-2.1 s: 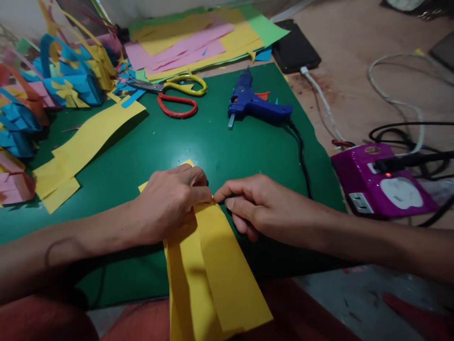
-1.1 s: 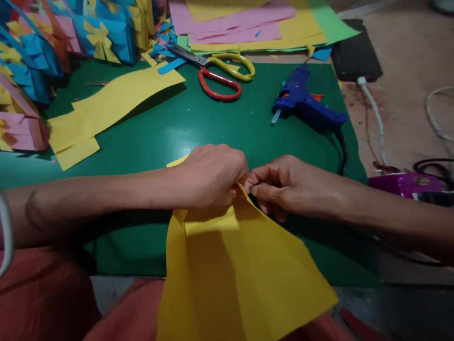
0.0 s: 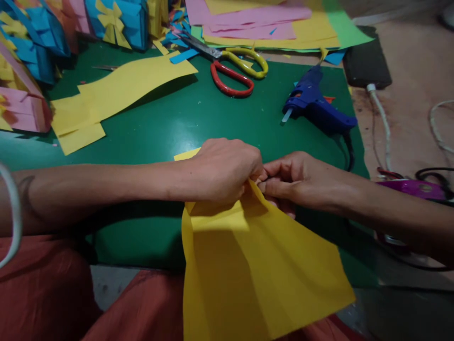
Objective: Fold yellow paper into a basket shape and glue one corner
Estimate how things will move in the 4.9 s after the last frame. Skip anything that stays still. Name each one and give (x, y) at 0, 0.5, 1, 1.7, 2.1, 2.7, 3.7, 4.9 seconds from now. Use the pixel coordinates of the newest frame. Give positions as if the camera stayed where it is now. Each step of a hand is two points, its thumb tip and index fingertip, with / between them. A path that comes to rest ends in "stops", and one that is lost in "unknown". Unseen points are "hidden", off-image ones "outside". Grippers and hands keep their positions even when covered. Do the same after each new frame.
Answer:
large creased yellow paper sheet: (245, 258) (246, 259) (245, 258) (252, 251) (247, 250) (244, 252) (238, 249) (238, 233)
left hand: (232, 178)/(245, 186) (233, 181)/(246, 188) (229, 180)/(245, 188) (232, 181)/(242, 185) (231, 178)/(245, 180) (225, 169)/(244, 178) (233, 168)/(250, 157) (223, 144)/(245, 145)

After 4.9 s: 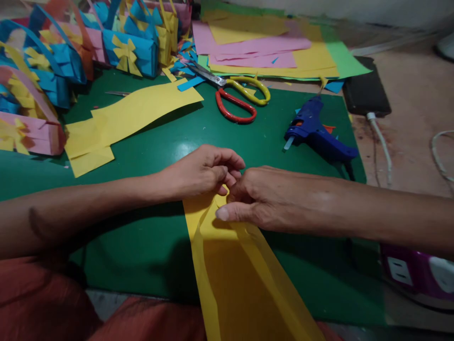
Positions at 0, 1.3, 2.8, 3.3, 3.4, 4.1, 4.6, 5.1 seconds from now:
large creased yellow paper sheet: (238, 270) (242, 274) (250, 270) (252, 273) (250, 274) (240, 272) (237, 270) (239, 274)
left hand: (225, 173)/(246, 175) (191, 194)/(210, 207) (214, 215)/(230, 211) (216, 205)/(238, 211) (216, 205)/(239, 212) (221, 204)/(231, 204) (205, 186)/(222, 190) (199, 207)/(198, 213)
right hand: (220, 211)/(252, 215) (237, 204)/(240, 209) (230, 199)/(235, 195) (231, 202)/(234, 193) (230, 201)/(235, 192) (234, 198)/(240, 194) (230, 203)/(237, 197) (237, 213)/(249, 214)

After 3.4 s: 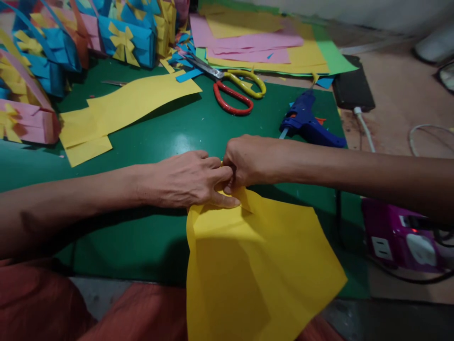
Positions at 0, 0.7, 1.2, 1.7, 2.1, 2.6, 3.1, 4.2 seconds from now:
large creased yellow paper sheet: (250, 256) (240, 255) (238, 251) (239, 256) (233, 258) (240, 263) (238, 261) (237, 269)
left hand: (216, 193)/(238, 199) (221, 192)/(230, 193) (207, 171)/(223, 176) (200, 194)/(199, 201) (210, 189)/(216, 194) (220, 185)/(224, 196) (220, 186)/(223, 195) (220, 191)/(219, 198)
right hand: (230, 190)/(234, 182) (233, 186)/(239, 182) (229, 191)/(236, 185) (237, 199)/(248, 200) (239, 201)/(249, 202) (240, 206)/(250, 204) (248, 201)/(249, 203) (245, 198)/(245, 202)

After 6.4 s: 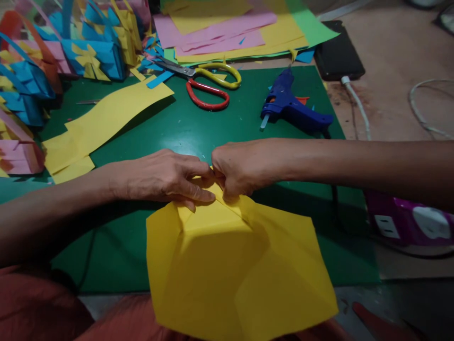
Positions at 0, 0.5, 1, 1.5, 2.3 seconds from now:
large creased yellow paper sheet: (231, 260) (230, 262) (227, 262) (226, 262) (198, 258)
left hand: (199, 205)/(214, 202) (200, 202)/(207, 202) (208, 188)/(215, 198) (214, 207)/(236, 211) (219, 211)/(207, 209)
right hand: (231, 200)/(232, 196) (231, 196)/(235, 196) (230, 194)/(237, 196) (225, 197)/(240, 195) (276, 234)/(253, 228)

